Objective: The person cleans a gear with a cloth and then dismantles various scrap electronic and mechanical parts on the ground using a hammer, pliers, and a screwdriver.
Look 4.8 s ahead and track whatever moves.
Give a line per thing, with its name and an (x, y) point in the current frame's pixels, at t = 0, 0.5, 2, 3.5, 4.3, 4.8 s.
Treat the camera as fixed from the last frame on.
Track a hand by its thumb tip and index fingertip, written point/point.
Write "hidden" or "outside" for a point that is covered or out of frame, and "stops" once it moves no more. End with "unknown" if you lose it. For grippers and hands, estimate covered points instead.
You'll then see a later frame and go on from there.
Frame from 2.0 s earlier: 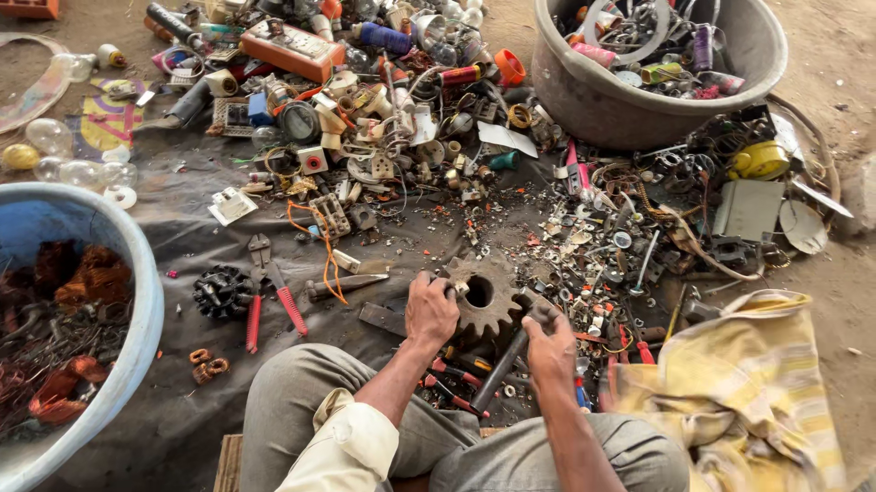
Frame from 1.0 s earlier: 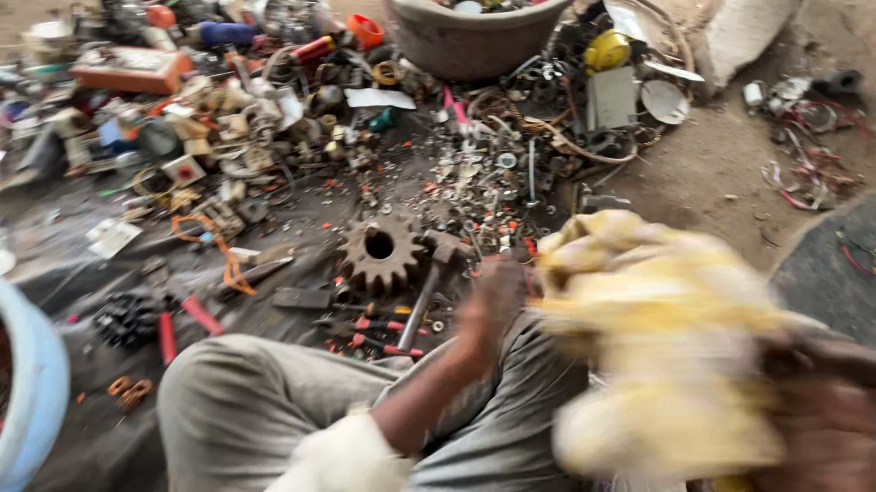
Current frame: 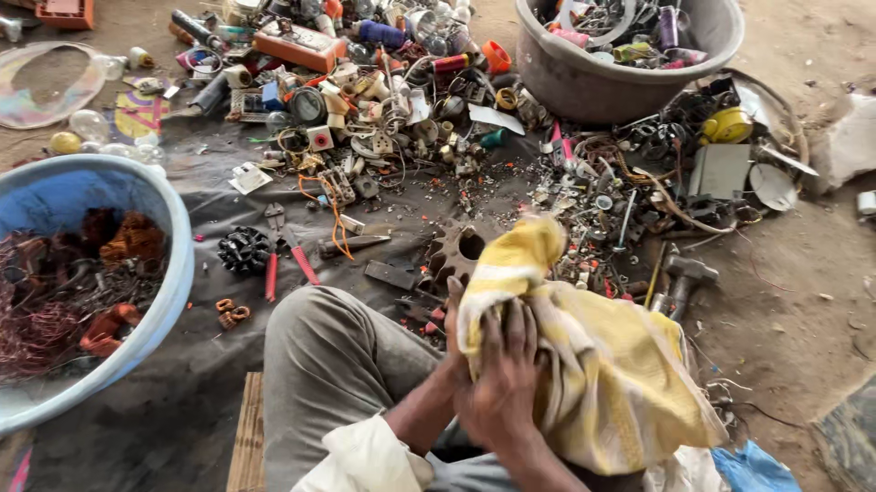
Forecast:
yellow striped cloth: (582, 355) (576, 354) (547, 373) (540, 343) (461, 377) (347, 439)
left hand: (439, 291)/(498, 282) (465, 295)/(481, 271) (417, 301)/(461, 294) (488, 343)/(489, 322) (411, 365)/(412, 374) (213, 449)/(246, 380)
right hand: (481, 315)/(494, 296) (476, 360)/(478, 334) (442, 371)/(459, 335) (547, 301)/(490, 292) (482, 426)/(481, 379) (341, 429)/(339, 406)

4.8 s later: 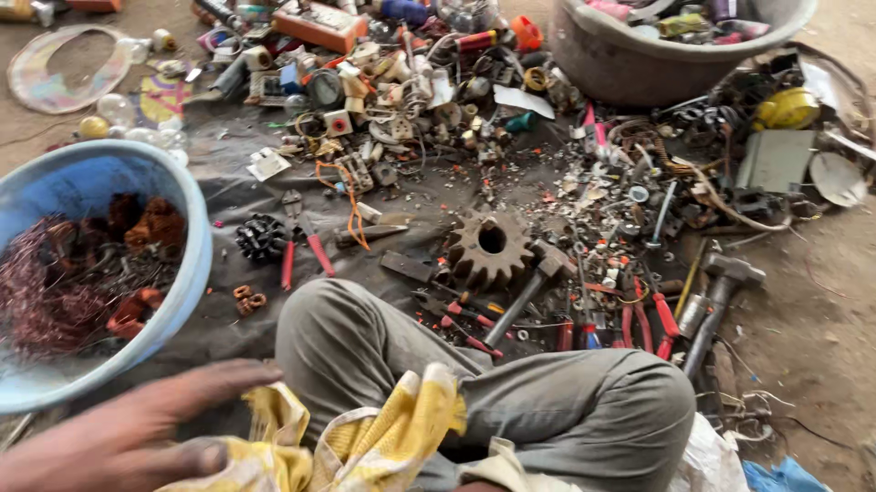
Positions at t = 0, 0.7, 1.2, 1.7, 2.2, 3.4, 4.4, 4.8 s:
yellow striped cloth: (356, 444) (332, 451) (407, 423) hidden hidden (277, 401) (429, 363) (366, 376)
small sledge hammer with metal handle: (531, 287) (531, 287) (542, 294) (533, 295) (536, 240) (508, 300) (487, 178) (517, 239)
left hand: (218, 451)/(258, 381) (318, 397)/(297, 369) (480, 236)/(485, 225) (470, 236)/(477, 229) (471, 229)/(470, 222) (467, 317)/(477, 325) (464, 246)/(456, 233) (472, 306)/(462, 275)
right hand: (351, 434)/(351, 410) (434, 316)/(428, 292) (514, 314)/(539, 300) (531, 293)/(532, 299) (527, 272)/(533, 261) (483, 312)/(479, 294) (482, 314)/(471, 323) (487, 310)/(485, 280)

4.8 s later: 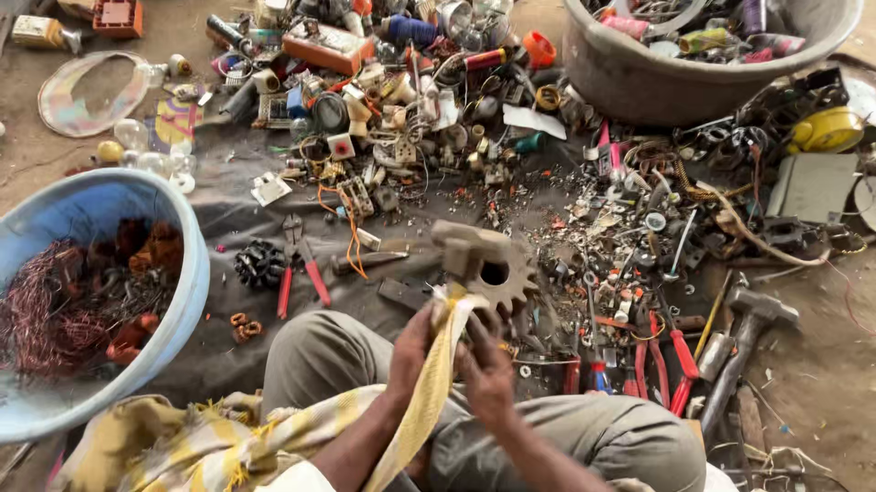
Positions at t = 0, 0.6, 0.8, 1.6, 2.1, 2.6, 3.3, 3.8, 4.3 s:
yellow striped cloth: (315, 424) (357, 440) (342, 446) (169, 409) stops
small sledge hammer with metal handle: (463, 280) (463, 312) (443, 336) (428, 334) (313, 248) (473, 325) (523, 308) (534, 306) (508, 308)
small metal scrap component: hidden hidden hidden hidden hidden hidden hidden (448, 249) (470, 252)
left hand: (449, 340)/(440, 306) (427, 348)/(417, 285) (473, 313)/(464, 294) (443, 289)/(426, 281) (253, 183)/(254, 192) (482, 301)/(459, 242) (348, 371)/(335, 362) (441, 257)/(441, 247) (461, 259)/(464, 249)
right hand: (462, 345)/(463, 311) (452, 334)/(454, 329) (424, 365)/(423, 334) (414, 386)/(421, 373) (401, 454)/(392, 423) (447, 348)/(451, 347) (543, 291)/(513, 319) (545, 288)/(521, 314) (511, 297)/(497, 322)

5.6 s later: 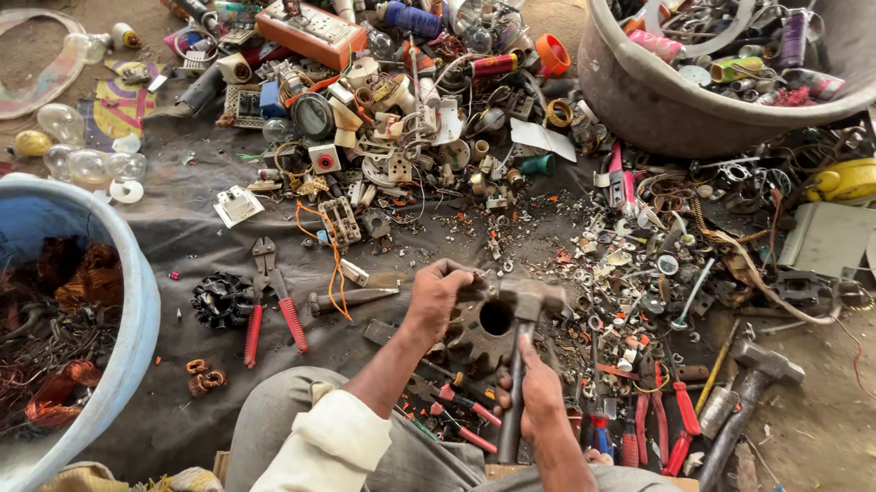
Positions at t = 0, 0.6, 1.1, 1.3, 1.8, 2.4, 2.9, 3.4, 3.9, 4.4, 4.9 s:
small sledge hammer with metal handle: (521, 353) (494, 356) stops
small metal scrap component: (479, 283) (512, 329) stops
left hand: (470, 274)/(473, 273) (506, 321)/(506, 322) (514, 319)/(519, 324) (516, 321)/(520, 326) (515, 319)/(521, 325) (514, 317)/(519, 323) (514, 316)/(519, 323) (514, 317)/(517, 322) (513, 324)/(520, 326) (512, 324)/(516, 316) (512, 323)/(516, 317)
right hand: (528, 338)/(510, 362) (523, 332)/(520, 333) stops

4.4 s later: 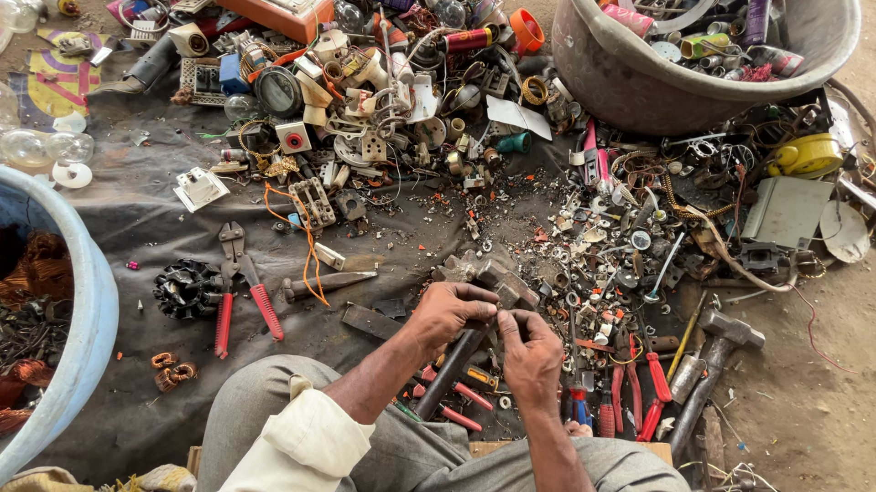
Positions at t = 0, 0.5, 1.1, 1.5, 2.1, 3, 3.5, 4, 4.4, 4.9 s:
blue plastic basin of copper scrap: (27, 321) (27, 321) (27, 321) (27, 321) (27, 321) outside outside outside outside outside
left hand: (492, 308)/(496, 300) (492, 308)/(495, 301) (492, 308)/(495, 303) (488, 302)/(492, 295) (235, 258)/(221, 241) (142, 288)/(113, 294) (159, 301)/(128, 297) (155, 296)/(129, 299) (290, 211)/(279, 198) (351, 182)/(345, 186)
right hand: (504, 318)/(501, 318) (500, 319)/(502, 315) (499, 319)/(503, 313) (506, 316)/(508, 313) (516, 304)/(515, 304) (513, 341)/(513, 339) (461, 457)/(471, 433) outside (440, 393)/(444, 361) (427, 345)/(431, 320)

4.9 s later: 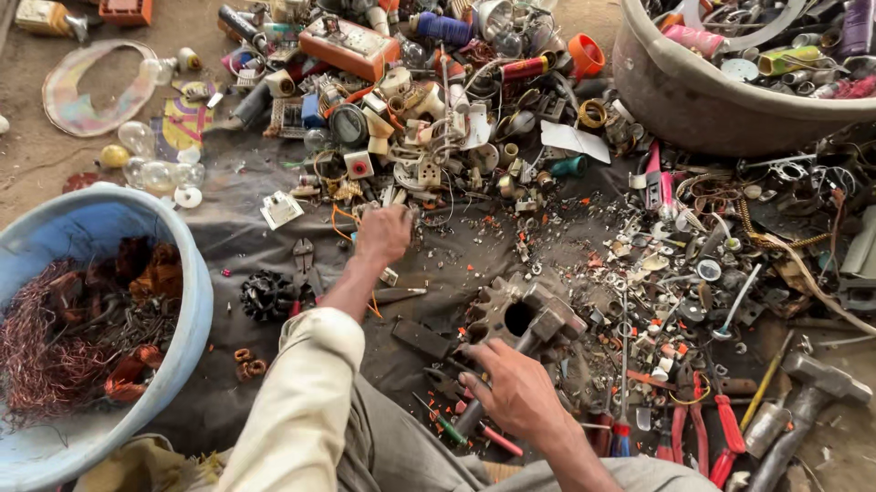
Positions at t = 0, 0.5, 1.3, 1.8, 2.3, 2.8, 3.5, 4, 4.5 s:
small sledge hammer with metal handle: (527, 342) (527, 342) (520, 356) (512, 358) (526, 340) (514, 331) (531, 325) (541, 351) (525, 352)
large rusty metal gear: (512, 318) (512, 318) (512, 318) (512, 318) (512, 318) (512, 318) (512, 318) (494, 330) (504, 324)
dark grey electrical component: (393, 208) (483, 315) (483, 303) (477, 289) (483, 300) (473, 300) (484, 301) (458, 282) (467, 274)
left hand: (408, 214)/(404, 218) (486, 315)/(495, 310) (476, 311)/(478, 292) (469, 299)/(473, 277) (474, 313)/(473, 300) (470, 315)/(469, 305) (469, 316)/(471, 297) (463, 289)/(462, 286) (455, 274)/(459, 273)
right hand: (467, 378)/(473, 352) (496, 336)/(496, 320) (483, 371)/(494, 372) (480, 369)/(492, 370) (512, 373)/(529, 375) (510, 370)/(520, 380) (519, 364)/(527, 377) (516, 359)/(520, 374) (482, 380)/(500, 389)

